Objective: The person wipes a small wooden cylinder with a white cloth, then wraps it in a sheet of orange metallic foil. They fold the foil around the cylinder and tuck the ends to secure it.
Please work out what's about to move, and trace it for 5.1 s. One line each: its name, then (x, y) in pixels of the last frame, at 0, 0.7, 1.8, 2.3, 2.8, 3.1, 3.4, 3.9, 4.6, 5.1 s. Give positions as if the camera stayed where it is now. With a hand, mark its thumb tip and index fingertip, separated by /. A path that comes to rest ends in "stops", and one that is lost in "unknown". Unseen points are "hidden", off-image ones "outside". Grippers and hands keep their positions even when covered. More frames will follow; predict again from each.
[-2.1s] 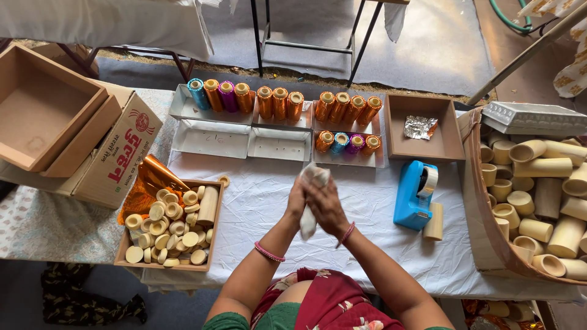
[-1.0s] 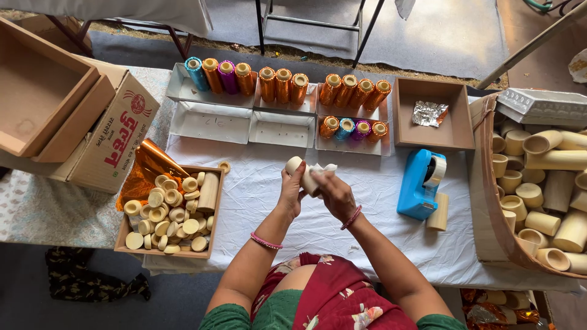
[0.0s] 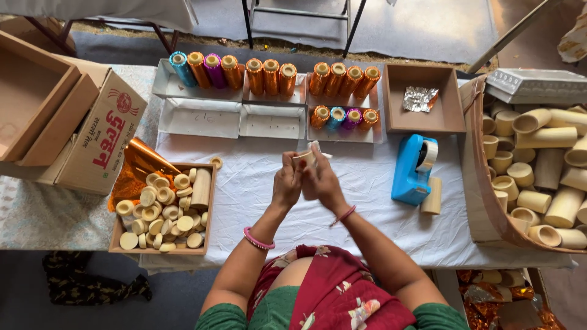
small wooden cylinder: (305, 165) (310, 174) (310, 190) (310, 187) (313, 164) (313, 165) (308, 180) (310, 179) (317, 167) (314, 159)
white wiping cloth: (317, 152) (319, 161) (321, 145) (322, 145) (306, 166) (302, 172) (310, 165) (330, 154) (302, 181) (309, 168)
left hand: (304, 161)/(297, 156) (324, 179)/(309, 162) (302, 165)/(313, 162) (307, 160)/(313, 163) (297, 163)/(310, 156) (297, 167)/(309, 158) (301, 161)/(314, 158) (303, 160)/(318, 164) (311, 162)/(320, 163) (299, 162)/(310, 155)
right hand: (306, 169)/(314, 145) (313, 174)/(314, 167) (304, 163)/(311, 138) (311, 166)/(311, 145) (293, 206)/(290, 171) (295, 210)/(291, 172) (298, 208)/(296, 167) (314, 187)/(320, 151) (299, 225)/(287, 194) (301, 213)/(291, 177)

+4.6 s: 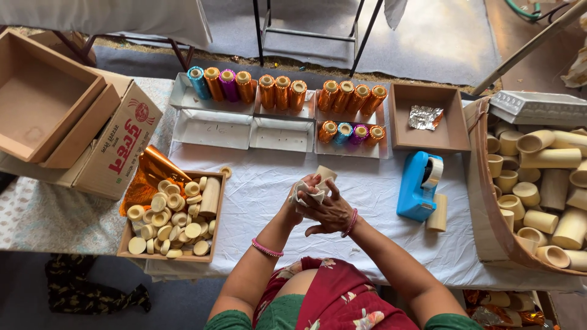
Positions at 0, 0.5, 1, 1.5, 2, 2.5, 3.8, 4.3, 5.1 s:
small wooden cylinder: (323, 180) (320, 172) (315, 190) (315, 187) (313, 195) (320, 176) (314, 192) (315, 193) (314, 186)
white wiping cloth: (308, 192) (316, 180) (331, 161) (338, 160) (326, 171) (306, 188) (327, 162) (325, 167) (326, 176)
left hand: (317, 174)/(326, 176) (306, 174)/(317, 168) (311, 172)/(321, 170) (307, 173)/(317, 173) (310, 177)/(321, 177) (302, 175)/(315, 173) (309, 174)/(319, 173) (319, 185)/(319, 175) (323, 195)/(315, 172)
right hand: (303, 236)/(294, 204) (307, 224)/(298, 188) (312, 203)/(320, 165) (323, 194)/(333, 159) (310, 207)/(315, 171) (306, 232)/(293, 197) (315, 203)/(320, 164) (322, 180)/(317, 165) (330, 173)/(323, 170)

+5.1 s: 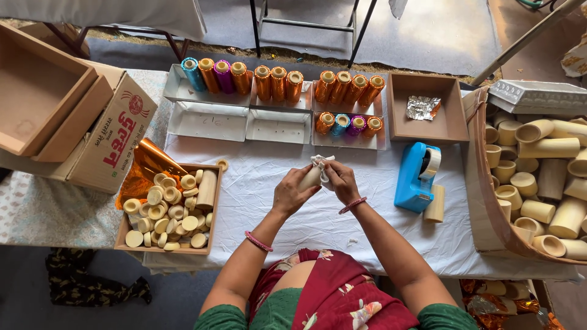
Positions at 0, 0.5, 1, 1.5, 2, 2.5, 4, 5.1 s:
small wooden cylinder: (310, 179) (303, 170) (302, 172) (307, 177) (305, 176) (304, 176) (312, 189) (316, 191)
white wiping cloth: (322, 169) (322, 172) (321, 175) (323, 174) (324, 178) (321, 181) (327, 155) (326, 168)
left hand: (320, 188)/(311, 165) (312, 178)/(302, 157) (310, 179)/(300, 160) (315, 187)/(307, 163) (314, 187)/(305, 163) (311, 185)/(304, 162) (313, 169)/(321, 172) (318, 171)/(315, 162)
right hand: (326, 166)/(319, 162) (325, 167)/(317, 162) (325, 169)/(318, 166) (328, 169)/(319, 166) (326, 172)/(319, 168) (325, 172)/(319, 168) (321, 162)/(330, 138) (332, 160)/(332, 143)

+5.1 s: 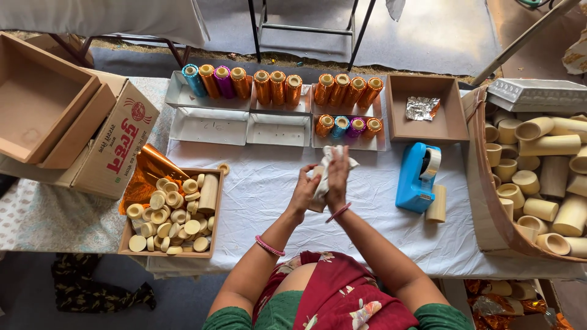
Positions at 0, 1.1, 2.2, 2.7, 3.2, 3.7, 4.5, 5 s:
small wooden cylinder: (316, 194) (313, 183) hidden hidden (320, 189) (291, 174) (315, 191) (308, 188)
white wiping cloth: (327, 171) (323, 185) (305, 190) (316, 192) (345, 183) (309, 180) (326, 155) (318, 167)
left hand: (318, 175)/(316, 166) (323, 183)/(306, 157) (302, 173)/(304, 169) (310, 173)/(316, 175) (326, 201)/(321, 175) (287, 167)/(289, 164) (322, 185)/(317, 174) (314, 180)/(306, 167)
right hand: (332, 164)/(332, 147) (325, 160)/(309, 163) (306, 173)/(307, 151) (316, 170)/(313, 156) (323, 161)/(302, 167) (320, 177)/(316, 159) (327, 156)/(323, 148) (318, 167)/(309, 162)

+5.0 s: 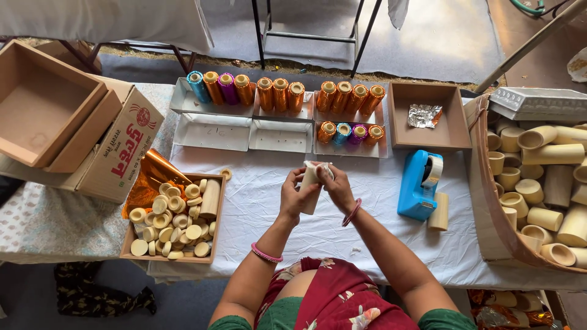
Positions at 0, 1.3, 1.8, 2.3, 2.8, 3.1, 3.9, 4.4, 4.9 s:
small wooden cylinder: (310, 191) (306, 173) (299, 173) (309, 182) (311, 195) (315, 196) (322, 196) (317, 200) (294, 179)
white wiping cloth: (320, 170) (304, 184) (318, 171) (326, 187) (322, 187) (326, 194) (328, 183) (332, 160) (310, 185)
left hand: (316, 183)/(308, 170) (296, 168)/(307, 162) (286, 164)/(291, 161) (318, 185)/(308, 170) (327, 195)/(314, 178) (331, 205)/(323, 185) (334, 204)/(323, 183) (311, 178)/(314, 170) (292, 169)/(291, 173)
right hand: (320, 170)/(312, 165) (296, 203)/(290, 181) (311, 187)/(310, 171) (317, 163)/(308, 164) (314, 171)/(307, 171) (317, 169)/(304, 182) (316, 169)/(308, 179) (310, 172)/(314, 152) (309, 202)/(300, 190)

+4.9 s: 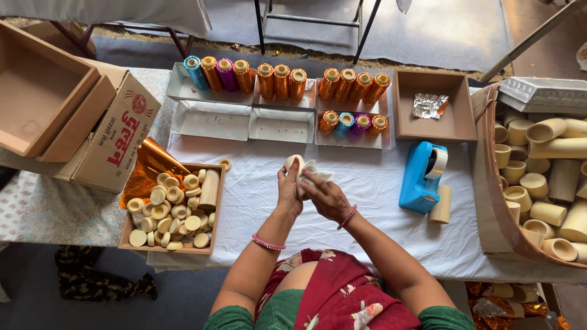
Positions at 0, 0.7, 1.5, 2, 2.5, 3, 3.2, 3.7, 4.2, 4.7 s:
small wooden cylinder: (295, 171) (304, 164) (163, 220) (162, 228) (157, 232) (221, 190) (242, 180) (290, 186) (300, 194) (299, 195)
white wiping cloth: (312, 177) (311, 171) (196, 174) (196, 174) (196, 174) (196, 174) (196, 174) (355, 174) (363, 190) (363, 190)
orange and silver foil sheet: hidden hidden (396, 125) (403, 123) (402, 116) (317, 149) (299, 175) (303, 185) (302, 185) (307, 184)
left hand: (293, 160)/(292, 164) (299, 169)/(307, 165) (179, 223)/(150, 217) (177, 233)/(149, 229) (172, 237)/(143, 233) (232, 194)/(210, 185) (256, 187)/(235, 175) (296, 196)/(284, 174) (297, 205)/(301, 185) (291, 210)/(286, 175)
right hand: (310, 194)/(301, 182) (307, 168)/(303, 150) (404, 117)/(412, 111) (386, 134)/(388, 134) (412, 108)/(430, 106) (288, 181)/(283, 180) (273, 207)/(269, 201) (332, 183)/(337, 172) (318, 203)/(318, 190) (307, 206)/(306, 180)

